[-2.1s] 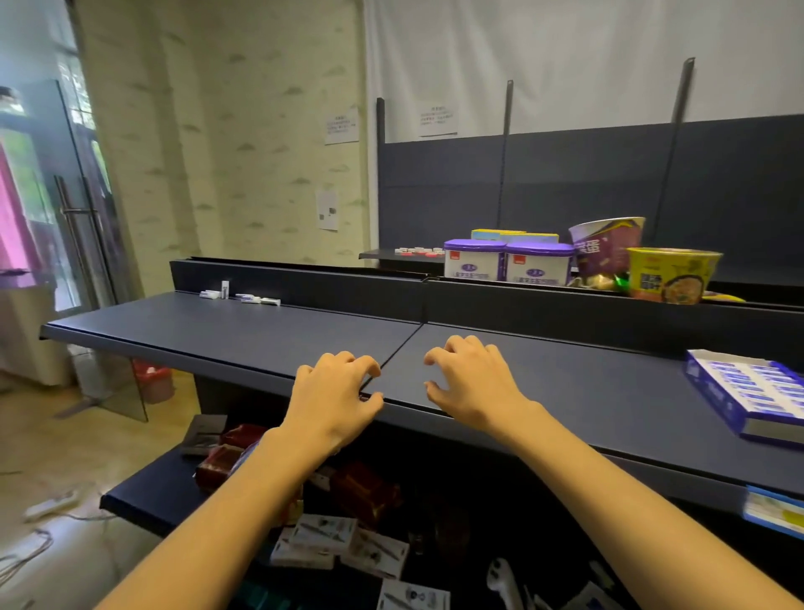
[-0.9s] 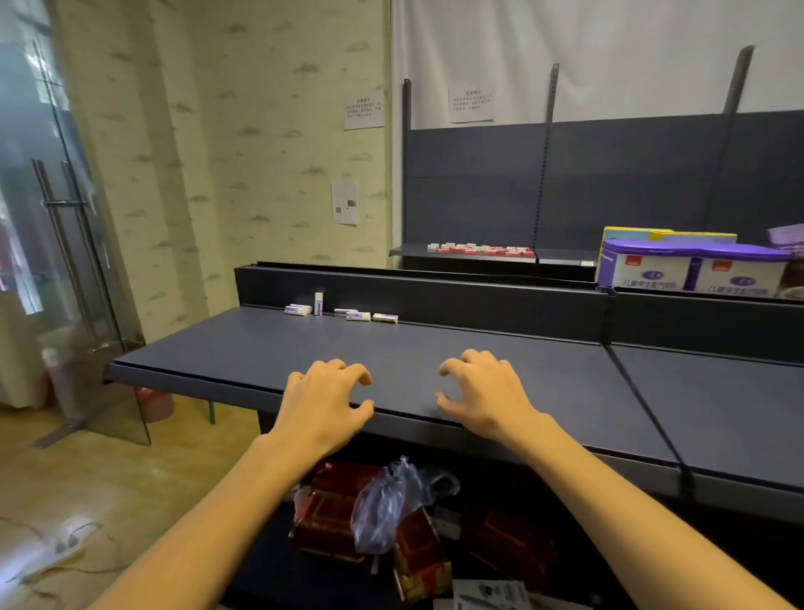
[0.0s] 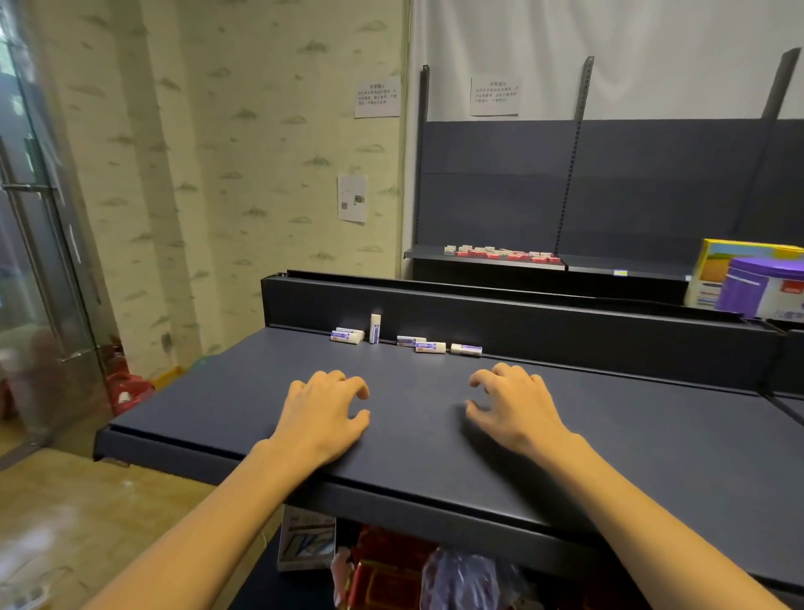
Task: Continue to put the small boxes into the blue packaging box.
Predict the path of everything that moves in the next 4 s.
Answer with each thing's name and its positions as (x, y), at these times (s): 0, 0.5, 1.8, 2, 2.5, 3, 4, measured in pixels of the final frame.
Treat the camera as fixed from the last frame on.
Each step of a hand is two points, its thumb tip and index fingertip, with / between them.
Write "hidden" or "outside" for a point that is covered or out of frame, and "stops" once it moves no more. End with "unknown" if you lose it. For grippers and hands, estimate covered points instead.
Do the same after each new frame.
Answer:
small white and blue box: (344, 338) (344, 338) (345, 343) (339, 343) (336, 338) (372, 360) (708, 505)
small white and blue box: (374, 328) (374, 328) (364, 331) (363, 335) (370, 345) (416, 375) outside
left hand: (373, 402)/(371, 386) (350, 358)/(353, 348) (344, 333)/(344, 331) (338, 333)/(338, 331) (327, 339)/(336, 331) (373, 367)/(370, 357) (723, 522)/(719, 504)
right hand: (464, 396)/(468, 374) (410, 353)/(415, 341) (362, 330)/(371, 326) (361, 335)/(369, 328) (371, 348)/(376, 342) (415, 375)/(427, 368) outside

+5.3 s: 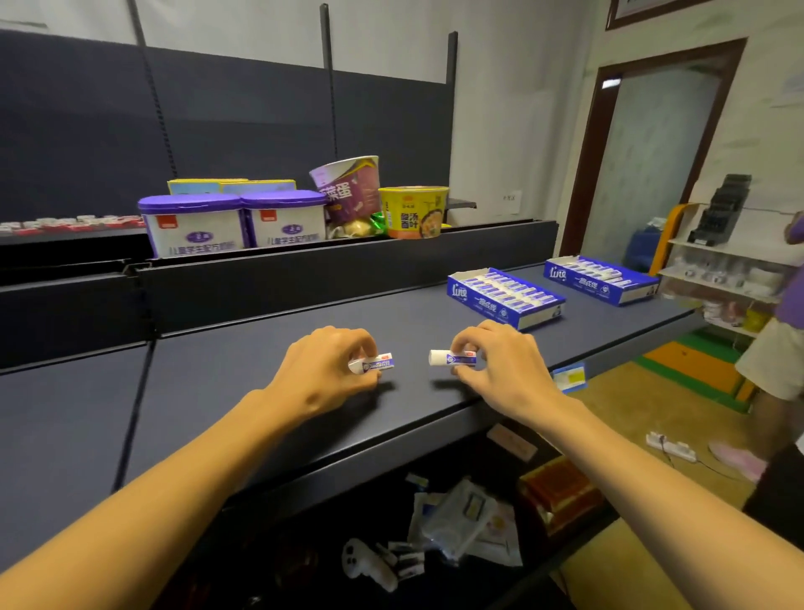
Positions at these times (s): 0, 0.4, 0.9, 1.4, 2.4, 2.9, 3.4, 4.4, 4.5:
small white and blue box: (372, 363) (489, 331) (529, 284) (555, 267) (605, 270) (602, 277) (607, 279) hidden hidden
small white and blue box: (454, 358) (551, 323) (576, 278) (586, 262) (618, 263) (617, 268) (619, 276) hidden hidden
left hand: (383, 365)/(375, 354) (497, 335)/(489, 325) (540, 289)/(530, 275) (565, 269)/(554, 262) (616, 270)/(600, 265) (614, 279)/(595, 275) (612, 274)/(594, 269) (558, 291)/(541, 282) (543, 302)/(524, 293)
right hand: (449, 368)/(452, 348) (550, 333)/(550, 312) (577, 285)/(576, 274) (586, 268)/(585, 258) (618, 269)/(613, 258) (616, 273)/(609, 263) (619, 280)/(610, 269) (572, 281)/(552, 263) (560, 291)/(538, 272)

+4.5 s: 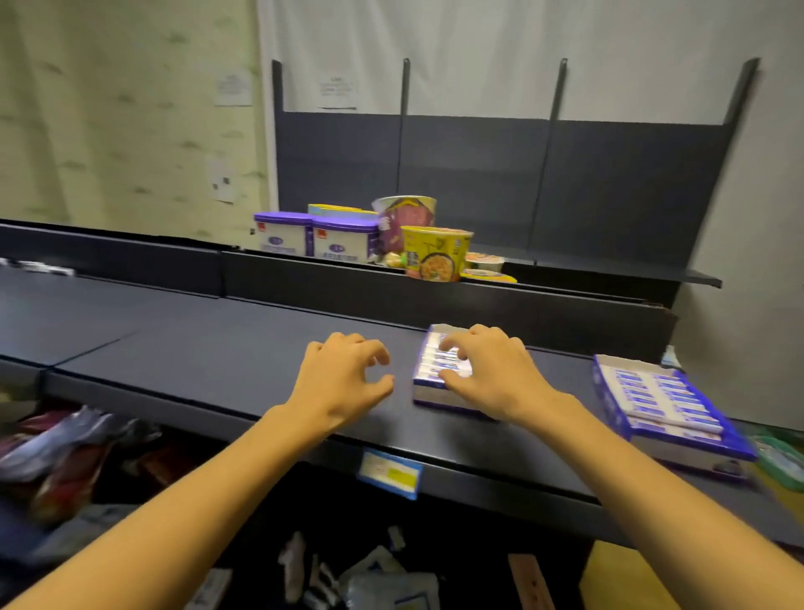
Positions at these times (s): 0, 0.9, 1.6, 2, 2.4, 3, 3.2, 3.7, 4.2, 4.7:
left hand: (397, 368)/(391, 351) (40, 331)/(47, 318) outside outside outside outside outside (7, 258)/(19, 254) (14, 263)/(30, 256) (11, 263)/(21, 260)
right hand: (438, 368)/(436, 339) (109, 325)/(126, 305) (27, 280)/(43, 265) outside outside (8, 273)/(26, 266) (20, 267)/(37, 261) (38, 265)/(56, 257) (45, 268)/(63, 263) (45, 268)/(60, 267)

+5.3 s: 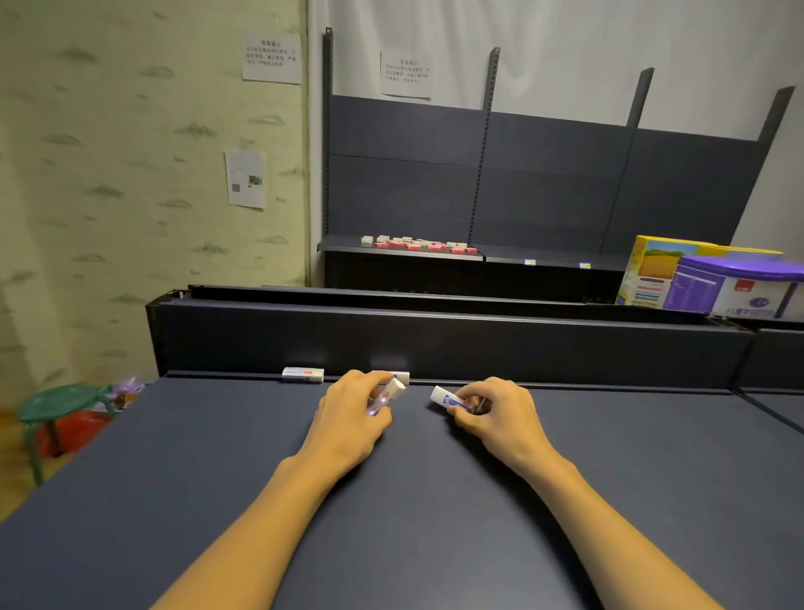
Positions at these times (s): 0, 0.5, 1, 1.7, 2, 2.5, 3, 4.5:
small white and blue box: (387, 395) (413, 427) (456, 479) outside outside outside outside outside
small white and blue box: (451, 400) (474, 427) (559, 474) outside outside outside outside outside
left hand: (387, 405)/(396, 373) (424, 451)/(410, 429) (470, 514)/(464, 488) outside outside outside outside outside
right hand: (448, 406)/(449, 397) (469, 445)/(479, 439) (565, 501)/(574, 492) outside outside outside outside outside

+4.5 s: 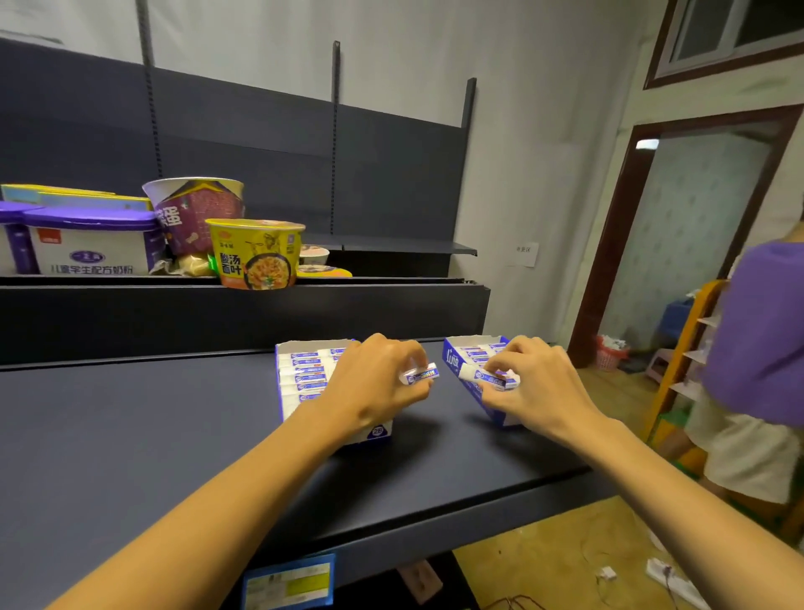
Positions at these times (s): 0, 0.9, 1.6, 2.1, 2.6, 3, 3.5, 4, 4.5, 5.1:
small white and blue box: (420, 374) (513, 368) (511, 382) hidden hidden hidden hidden hidden hidden hidden
small white and blue box: (484, 377) (554, 373) (547, 379) hidden hidden hidden hidden hidden hidden hidden
left hand: (433, 376)/(423, 363) (535, 368)/(516, 357) (523, 383)/(503, 366) (498, 377)/(482, 360) (426, 391)/(414, 373) (204, 449)/(190, 417) outside unknown
right hand: (479, 382)/(485, 366) (551, 381)/(548, 363) (545, 382)/(537, 367) (537, 385)/(524, 367) (465, 374)/(448, 352) (268, 424)/(251, 387) outside unknown

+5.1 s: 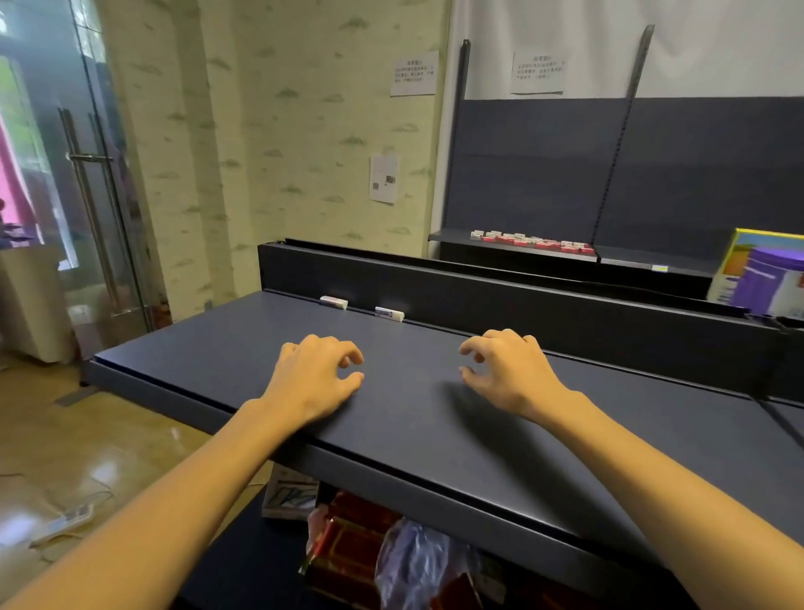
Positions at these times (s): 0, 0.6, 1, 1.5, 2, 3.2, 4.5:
small white and blue box: (333, 302) (333, 302) (336, 302) (335, 307) (338, 312) (473, 386) outside
small white and blue box: (389, 313) (389, 313) (388, 314) (389, 318) (393, 324) (560, 435) outside
left hand: (365, 365)/(362, 353) (318, 310)/(324, 303) (329, 299)/(335, 291) (331, 300)/(330, 296) (332, 309)/(339, 301) (484, 394)/(493, 397) outside
right hand: (457, 363)/(456, 343) (380, 311)/(387, 304) (381, 311)/(388, 302) (379, 311)/(387, 310) (379, 320)/(386, 312) (530, 415)/(525, 414) outside

